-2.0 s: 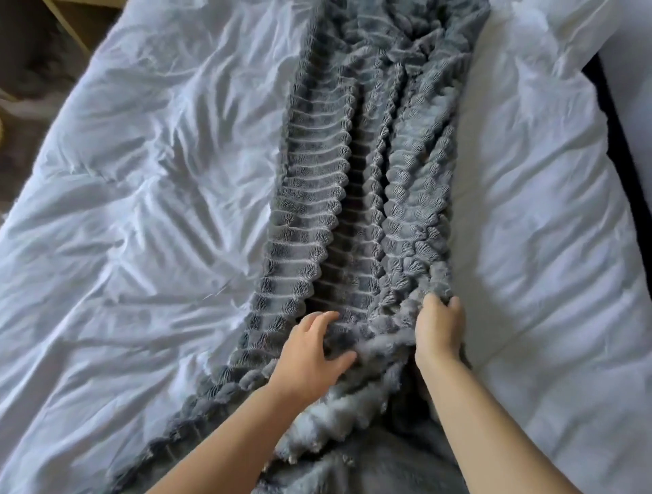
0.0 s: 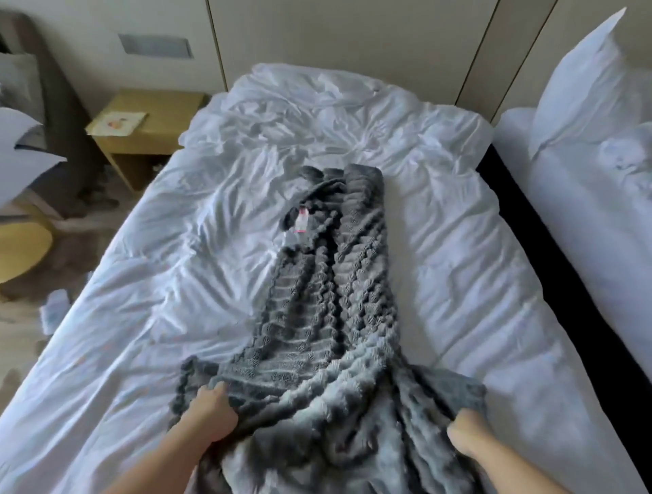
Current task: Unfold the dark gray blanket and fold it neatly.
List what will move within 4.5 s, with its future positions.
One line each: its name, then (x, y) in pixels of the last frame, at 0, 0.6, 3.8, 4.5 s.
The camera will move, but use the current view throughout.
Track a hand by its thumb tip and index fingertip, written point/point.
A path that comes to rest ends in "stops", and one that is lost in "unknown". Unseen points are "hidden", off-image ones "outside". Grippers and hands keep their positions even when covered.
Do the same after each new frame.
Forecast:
dark gray ribbed blanket: (336, 356) (340, 321) (329, 364) (359, 308)
left hand: (225, 407)/(228, 391) (288, 315)/(294, 314) (262, 359)/(260, 366) (260, 265)/(266, 251)
right hand: (459, 420)/(465, 424) (442, 350)/(438, 356) (388, 340)/(393, 348) (477, 220)/(464, 207)

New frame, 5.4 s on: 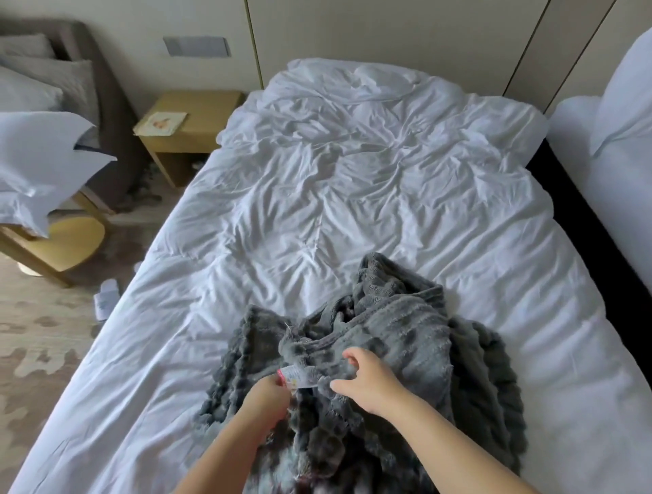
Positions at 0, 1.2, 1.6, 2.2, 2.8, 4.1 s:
dark gray ribbed blanket: (392, 351) (440, 351) (514, 374) (484, 383) (483, 398) (453, 425)
left hand: (286, 391)/(295, 388) (353, 230)/(356, 206) (589, 231)/(594, 263) (464, 267)/(475, 291) (409, 202)/(437, 230) (520, 321)/(487, 311)
right hand: (329, 380)/(339, 354) (546, 215)/(537, 216) (520, 275)/(484, 234) (516, 316)/(525, 297) (525, 319)/(520, 304) (480, 302)/(487, 283)

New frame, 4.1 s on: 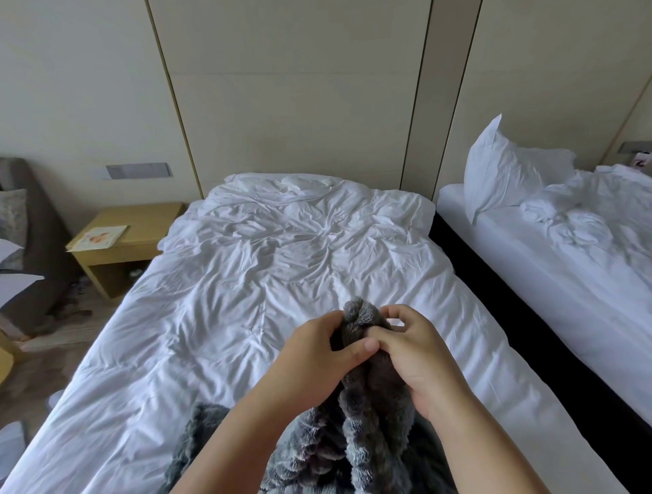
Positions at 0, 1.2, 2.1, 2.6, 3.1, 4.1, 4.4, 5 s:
dark gray ribbed blanket: (357, 428) (281, 115) (276, 329) (302, 401) (328, 406) (308, 393) (270, 273) (252, 287)
left hand: (378, 337)/(364, 337) outside outside (264, 225)/(246, 233) (200, 155)/(179, 164) (174, 191)/(172, 174) (113, 92)/(99, 78) (249, 116)/(241, 84)
right hand: (361, 333)/(363, 320) outside (476, 176)/(491, 179) (398, 336)/(397, 317) (484, 229)/(477, 223) (419, 186)/(408, 185) (453, 191)/(453, 196) (288, 232)/(292, 226)

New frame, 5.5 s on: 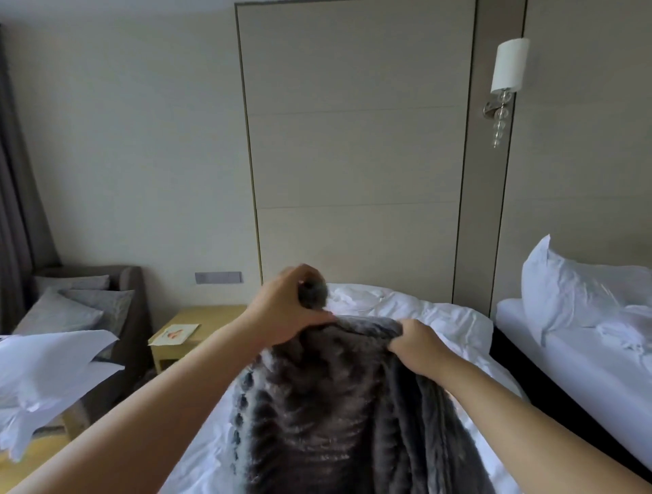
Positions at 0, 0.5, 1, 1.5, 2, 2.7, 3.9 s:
dark gray ribbed blanket: (341, 418) (342, 423) (259, 419) (322, 404) (364, 392) outside (339, 369)
left hand: (331, 315)/(323, 280) (322, 311)/(321, 311) (249, 306)/(259, 304) (289, 295)/(302, 286) (258, 271)/(252, 278) (266, 407)/(269, 414) (299, 306)/(298, 318)
right hand: (390, 345)/(389, 350) (413, 375)/(411, 380) (455, 382)/(451, 385) (395, 412)/(396, 398) (503, 330)/(495, 329) (479, 487)/(482, 487) (414, 314)/(420, 314)

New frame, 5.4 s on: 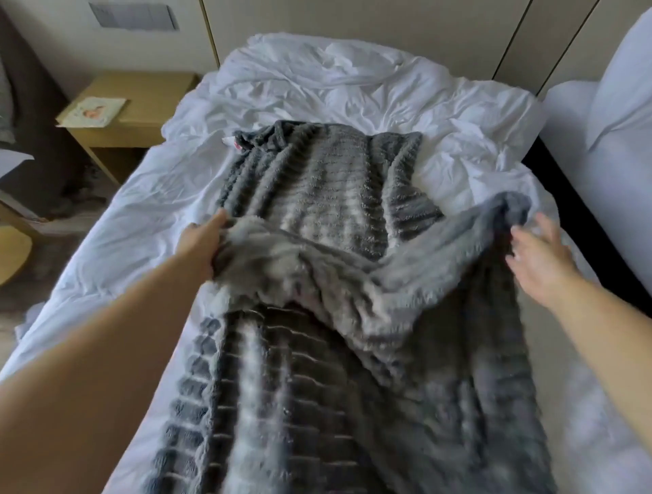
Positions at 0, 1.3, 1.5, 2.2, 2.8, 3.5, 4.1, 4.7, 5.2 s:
dark gray ribbed blanket: (351, 326) (337, 429) outside (326, 335) (212, 413) outside outside hidden hidden
left hand: (228, 210)/(228, 230) outside (133, 473)/(133, 475) outside outside outside unknown
right hand: (512, 226)/(520, 215) outside (523, 492)/(526, 485) outside outside outside outside unknown

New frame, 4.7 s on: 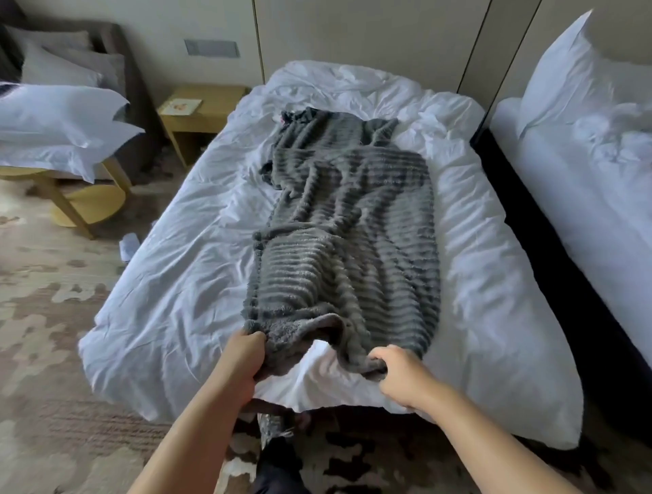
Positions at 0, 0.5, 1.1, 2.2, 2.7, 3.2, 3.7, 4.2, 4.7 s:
dark gray ribbed blanket: (346, 234) (355, 246) (316, 255) (342, 330) (379, 381) (443, 314) (388, 379) (396, 373) (382, 305)
left hand: (261, 346)/(272, 335) (345, 367)/(354, 378) (255, 351)/(273, 355) (165, 446)/(176, 443) outside (150, 346)/(154, 347) outside outside/(185, 475) (198, 377)/(213, 362)
right hand: (381, 375)/(362, 362) (392, 366)/(360, 337) (371, 361)/(371, 338) (576, 449)/(563, 421) outside outside outside outside (594, 379)/(605, 371)

